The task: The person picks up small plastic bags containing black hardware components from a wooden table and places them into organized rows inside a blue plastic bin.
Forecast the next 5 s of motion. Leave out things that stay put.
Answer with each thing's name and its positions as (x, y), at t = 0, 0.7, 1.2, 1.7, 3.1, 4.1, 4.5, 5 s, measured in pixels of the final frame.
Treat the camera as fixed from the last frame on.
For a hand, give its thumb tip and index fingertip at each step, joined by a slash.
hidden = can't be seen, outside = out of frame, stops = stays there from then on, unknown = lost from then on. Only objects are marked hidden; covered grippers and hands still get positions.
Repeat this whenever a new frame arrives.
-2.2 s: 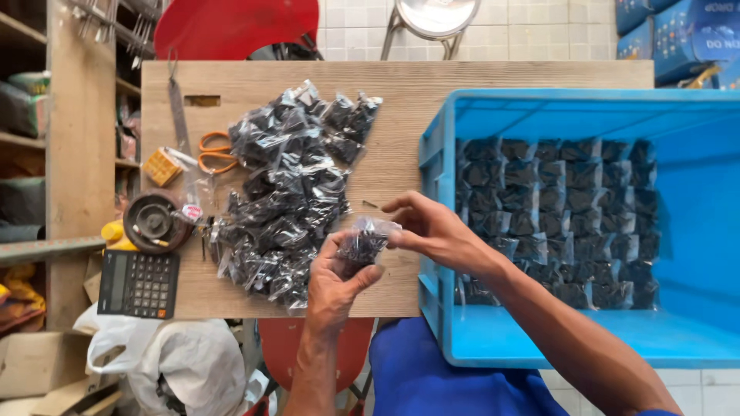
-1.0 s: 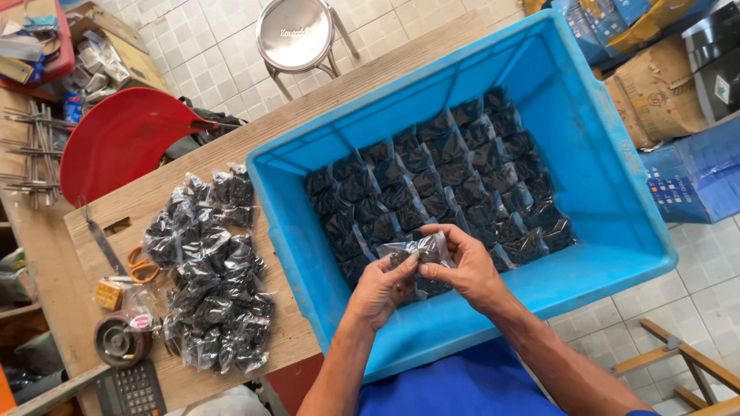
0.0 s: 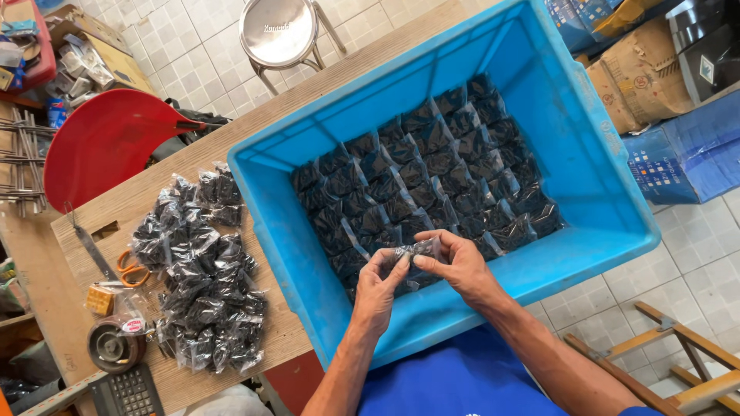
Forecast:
small plastic bag of black hardware: (415, 253) (406, 223) (443, 243) (445, 243) (426, 255) hidden hidden hidden
small plastic bag of black hardware: hidden hidden hidden hidden hidden (194, 284) (233, 289) (385, 258)
left hand: (411, 258)/(409, 254) (402, 218)/(397, 222) (453, 236)/(443, 235) (461, 238)/(446, 243) (225, 262)/(215, 253) (193, 277)/(191, 275) (234, 294)/(230, 285) (386, 259)/(376, 245)
right hand: (419, 259)/(420, 237) (489, 189)/(492, 173) (485, 197)/(486, 184) (477, 196)/(479, 185) (430, 230)/(429, 214) (202, 289)/(216, 272) (241, 307)/(234, 280) (392, 270)/(392, 246)

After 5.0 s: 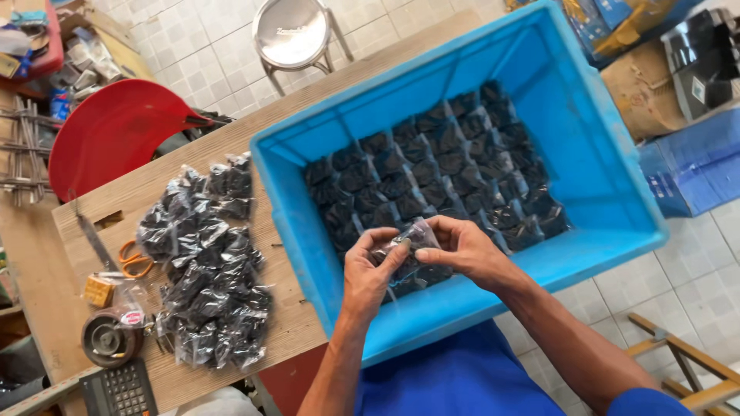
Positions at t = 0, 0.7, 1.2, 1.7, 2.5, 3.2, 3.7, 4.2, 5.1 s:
small plastic bag of black hardware: (406, 244) (435, 245) (440, 257) (432, 264) (436, 267) hidden hidden hidden hidden
small plastic bag of black hardware: hidden hidden hidden hidden (232, 281) (240, 277) (322, 288) (383, 260) (421, 243)
left hand: (407, 245)/(395, 232) (435, 248)/(424, 246) (444, 270)/(414, 258) (425, 260)/(419, 265) (253, 282)/(223, 276) (230, 283)/(233, 274) (294, 293)/(317, 269) (390, 272)/(378, 251) (422, 252)/(409, 249)
right hand: (413, 256)/(412, 233) (443, 246)/(445, 238) (458, 262)/(458, 258) (442, 273)/(442, 265) (422, 275)/(427, 262) (352, 295)/(357, 286) (320, 299)/(321, 275) (392, 270)/(405, 258) (429, 240)/(434, 236)

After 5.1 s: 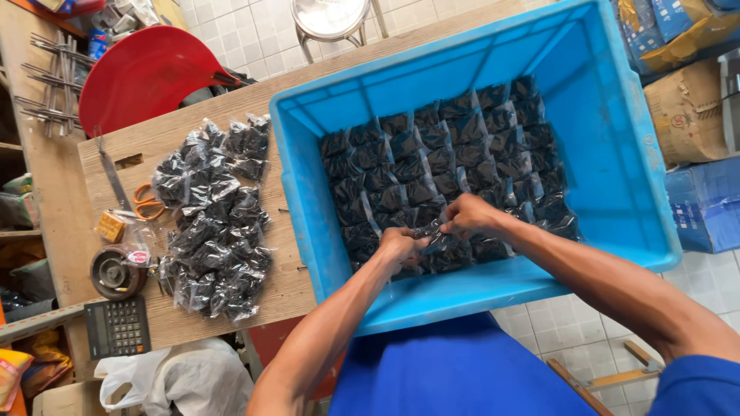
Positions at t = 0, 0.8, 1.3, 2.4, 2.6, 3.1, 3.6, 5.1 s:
small plastic bag of black hardware: hidden hidden hidden (204, 255) (217, 245) (311, 247) (388, 253) (414, 233)
left hand: (430, 241)/(418, 236) (423, 242)/(414, 247) (307, 215)/(310, 215) (237, 262)/(217, 260) (237, 254)/(216, 237) (313, 241)/(309, 228) (375, 241)/(368, 251) (408, 246)/(391, 215)
right hand: (439, 230)/(445, 227) (454, 232)/(463, 229) (433, 252)/(436, 240) (391, 262)/(395, 254) (387, 266)/(394, 257) (326, 271)/(333, 229) (383, 264)/(390, 237) (416, 253)/(421, 209)

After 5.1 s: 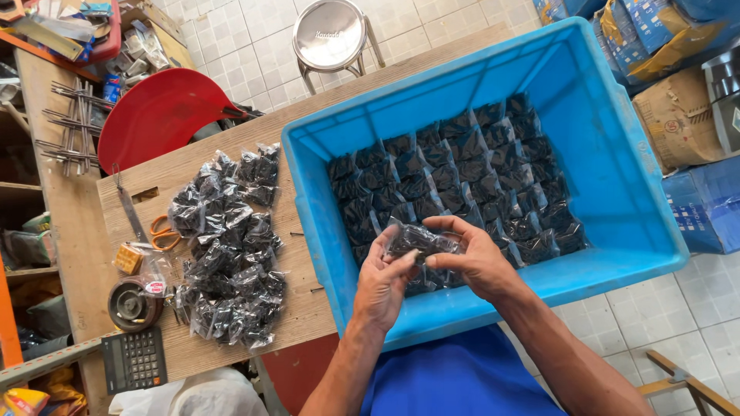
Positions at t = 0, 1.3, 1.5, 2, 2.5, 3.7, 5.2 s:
small plastic bag of black hardware: (421, 243) (418, 274) (419, 278) (414, 277) (412, 284) hidden hidden
small plastic bag of black hardware: hidden hidden hidden hidden (235, 289) (343, 270) (384, 253)
left hand: (416, 255)/(397, 227) (418, 288)/(403, 278) (404, 288)/(392, 268) (419, 291)/(404, 273) (263, 287)/(237, 291) (355, 265)/(354, 241) (405, 269)/(382, 240)
right hand: (425, 262)/(426, 220) (431, 284)/(425, 271) (432, 276)/(430, 266) (423, 277)/(420, 276) (420, 277)/(415, 264) (374, 278)/(377, 252) (404, 264)/(397, 246)

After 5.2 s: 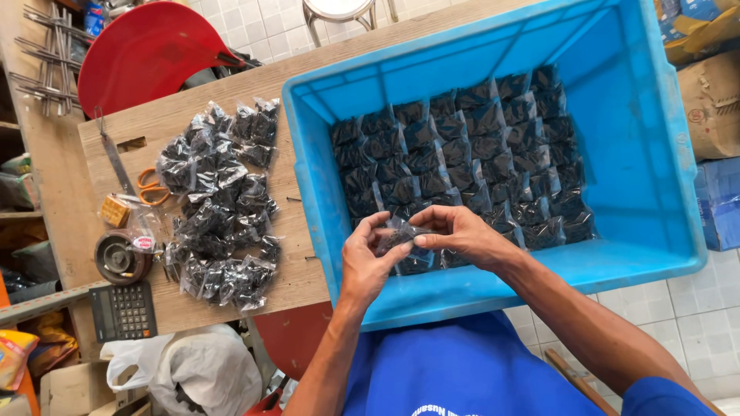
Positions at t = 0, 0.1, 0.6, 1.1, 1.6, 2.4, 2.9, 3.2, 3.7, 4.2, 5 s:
small plastic bag of black hardware: (399, 235) (399, 232) (381, 236) (370, 264) (366, 267) (366, 267) hidden hidden hidden hidden hidden
small plastic bag of black hardware: hidden hidden hidden hidden (187, 285) (182, 278) (232, 298) (341, 249) (412, 222) (391, 262) (400, 256)
left hand: (413, 247)/(390, 214) (414, 242)/(397, 220) (394, 247)/(374, 212) (301, 270)/(285, 256) (238, 293)/(225, 297) (200, 273)/(199, 281) (223, 278)/(233, 280) (293, 245)/(312, 225) (386, 244)/(392, 237) (388, 263)/(390, 260) (407, 253)/(400, 249)
right hand: (412, 242)/(407, 223) (411, 238)/(403, 224) (385, 251)/(382, 233) (383, 269)/(387, 262) (376, 262)/(378, 256) (374, 270)/(377, 257) (286, 312)/(276, 240) (366, 268)/(354, 257) (434, 235)/(431, 197) (436, 240)/(438, 199) (404, 255)/(414, 258)

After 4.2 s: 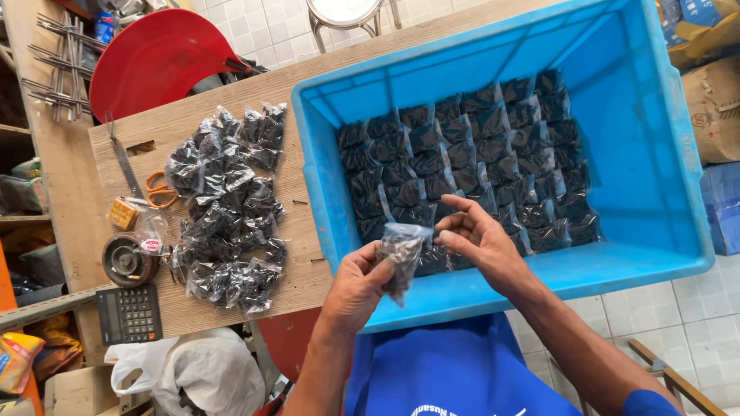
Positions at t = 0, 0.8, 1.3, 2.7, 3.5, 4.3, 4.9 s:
small plastic bag of black hardware: (400, 257) (408, 252) (415, 241) (418, 234) (403, 237) hidden hidden
small plastic bag of black hardware: (275, 250) (275, 250) (275, 250) (275, 250) (283, 248) (324, 276) (430, 243)
left hand: (397, 259)/(397, 257) (414, 251)/(407, 248) (409, 240)/(406, 235) (274, 278)/(268, 276) (298, 255)/(272, 245) (343, 290)/(315, 273) (401, 272)/(387, 225)
right hand: (443, 238)/(445, 198) (412, 251)/(422, 254) (410, 252)/(409, 229) (416, 241)/(406, 241) (400, 255)/(380, 226) (327, 290)/(325, 261) (430, 255)/(431, 230)

